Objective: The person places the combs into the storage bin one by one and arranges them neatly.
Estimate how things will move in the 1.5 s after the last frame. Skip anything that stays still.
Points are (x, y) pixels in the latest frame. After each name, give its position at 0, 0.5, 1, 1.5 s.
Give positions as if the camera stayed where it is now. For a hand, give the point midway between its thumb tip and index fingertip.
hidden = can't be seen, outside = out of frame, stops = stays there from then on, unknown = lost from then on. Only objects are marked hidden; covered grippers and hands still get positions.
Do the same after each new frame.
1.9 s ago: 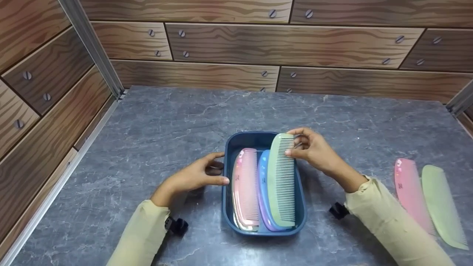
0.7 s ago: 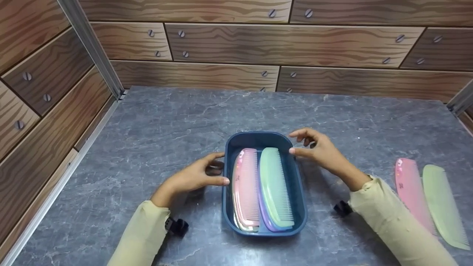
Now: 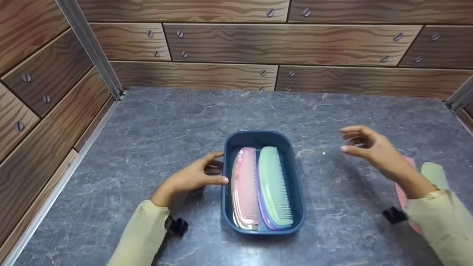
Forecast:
right hand: (343, 144) (386, 145) (420, 148) (440, 158)

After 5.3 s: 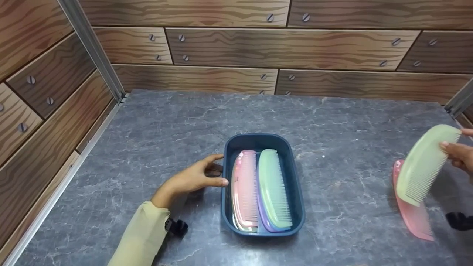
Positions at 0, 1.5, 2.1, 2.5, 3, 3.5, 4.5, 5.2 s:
pale yellow-green comb: hidden (330, 144) (288, 155) (271, 161) (257, 174) (249, 181) (246, 184) (246, 189)

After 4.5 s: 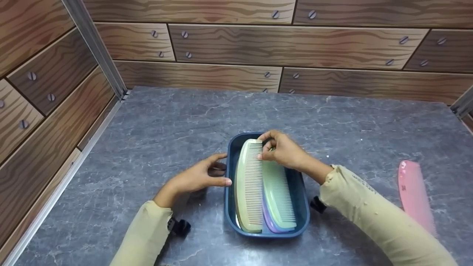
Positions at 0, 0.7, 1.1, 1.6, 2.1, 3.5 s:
right hand: (264, 152) (266, 148) (275, 142) (314, 137) (349, 140) (410, 161)

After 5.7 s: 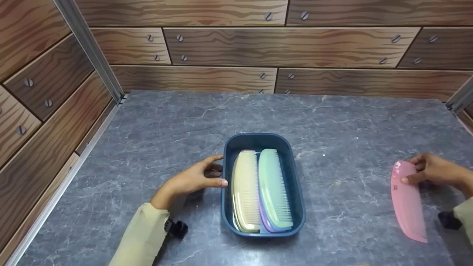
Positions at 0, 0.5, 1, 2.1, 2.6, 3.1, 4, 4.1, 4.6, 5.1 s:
pink comb: (407, 200) (413, 203) (419, 207) (394, 163) (366, 154) (327, 155) (288, 168) (286, 169) (282, 178) (281, 179)

